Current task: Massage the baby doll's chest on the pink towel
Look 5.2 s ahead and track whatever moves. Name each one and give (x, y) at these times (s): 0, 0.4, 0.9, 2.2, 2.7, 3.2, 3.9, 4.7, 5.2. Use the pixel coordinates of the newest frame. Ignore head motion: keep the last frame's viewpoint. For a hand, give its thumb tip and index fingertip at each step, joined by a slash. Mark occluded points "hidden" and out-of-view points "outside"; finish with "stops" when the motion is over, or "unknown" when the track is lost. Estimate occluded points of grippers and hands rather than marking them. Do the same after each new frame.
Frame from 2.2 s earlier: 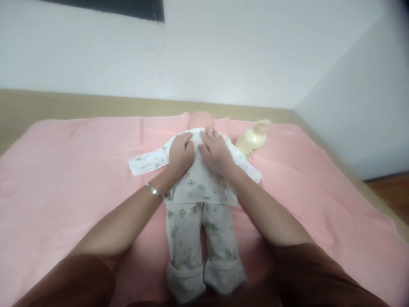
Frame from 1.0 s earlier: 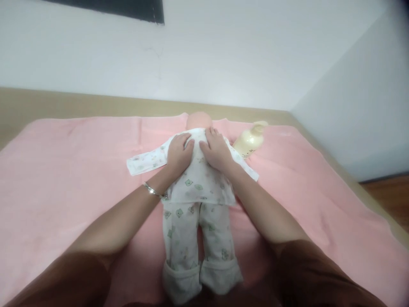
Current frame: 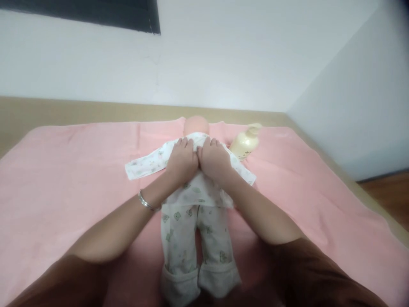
right hand: (200, 147)/(204, 142) (199, 148)/(201, 144) (197, 152)/(200, 146) (199, 146)/(201, 143) (199, 146)/(202, 140) (197, 154)/(197, 142) (204, 144)/(203, 143) (203, 146)/(203, 149) (199, 149)/(199, 149)

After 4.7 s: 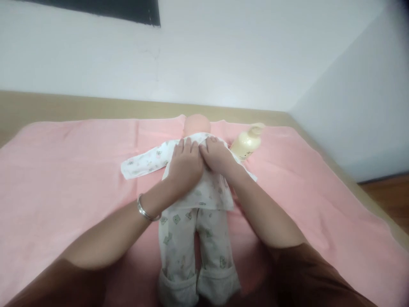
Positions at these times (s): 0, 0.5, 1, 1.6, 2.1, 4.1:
left hand: (197, 156)/(196, 145) (189, 147)/(191, 154) (190, 146)/(191, 144) (191, 146)/(192, 145) (190, 146)/(186, 135) (189, 146)/(190, 141)
right hand: (203, 145)/(203, 148) (199, 149)/(198, 148) (199, 146)/(200, 146) (198, 144)/(201, 147) (199, 145)/(201, 135) (201, 147)/(195, 131)

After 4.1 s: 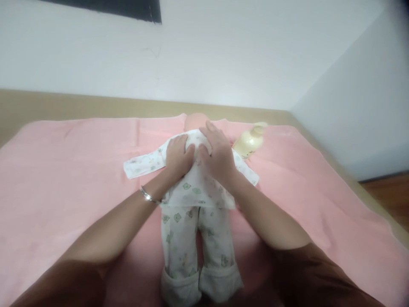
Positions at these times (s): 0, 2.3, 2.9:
left hand: (191, 145)/(191, 140) (230, 97)/(241, 106) (222, 109)/(244, 114)
right hand: (203, 146)/(197, 130) (323, 121)/(300, 101) (247, 114)/(239, 120)

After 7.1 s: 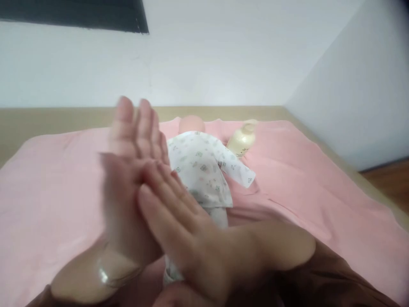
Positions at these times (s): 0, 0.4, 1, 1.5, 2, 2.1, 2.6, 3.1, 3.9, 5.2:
baby doll in white patterned pajamas: (198, 189) (198, 189) (194, 196) (194, 197) (195, 196) (195, 197) (195, 197) (195, 197) (196, 196) (195, 187)
right hand: (117, 297)/(119, 196) (257, 125)/(234, 87) (191, 150)/(183, 142) (191, 154)/(192, 140) (197, 145)/(196, 135) (193, 150)/(195, 138) (195, 148)/(194, 137) (194, 147)/(196, 136) (196, 145)/(199, 137) unknown

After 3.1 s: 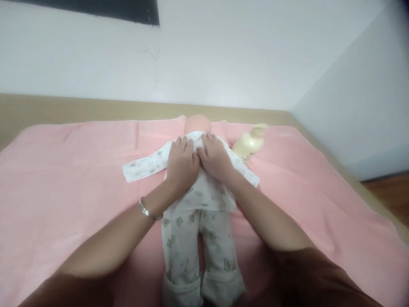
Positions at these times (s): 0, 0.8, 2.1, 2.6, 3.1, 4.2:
baby doll in white patterned pajamas: (199, 199) (200, 198) (201, 189) (201, 189) (201, 189) (201, 198)
left hand: (194, 153)/(193, 142) (197, 153)/(192, 143) (193, 145)/(190, 139) (192, 146)/(188, 137) (191, 148)/(189, 140) (197, 155)/(197, 143)

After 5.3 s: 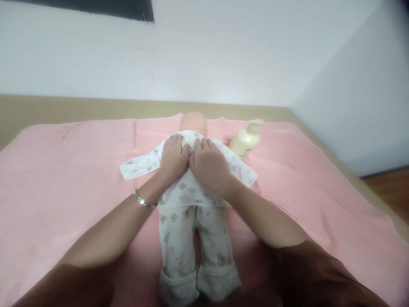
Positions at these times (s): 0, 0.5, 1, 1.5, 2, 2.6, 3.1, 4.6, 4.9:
left hand: (184, 145)/(185, 138) (193, 152)/(188, 139) (186, 146)/(188, 142) (188, 147)/(187, 139) (187, 147)/(189, 143) (189, 150)/(190, 139) (186, 144)/(190, 147) (186, 145)/(187, 139) (191, 150)/(192, 143)
right hand: (192, 154)/(197, 140) (199, 140)/(203, 140) (198, 147)/(198, 142) (197, 145)/(202, 143) (197, 149)/(197, 149) (196, 145)/(198, 140) (194, 158)/(191, 144) (195, 153)/(197, 145) (198, 143)/(201, 145)

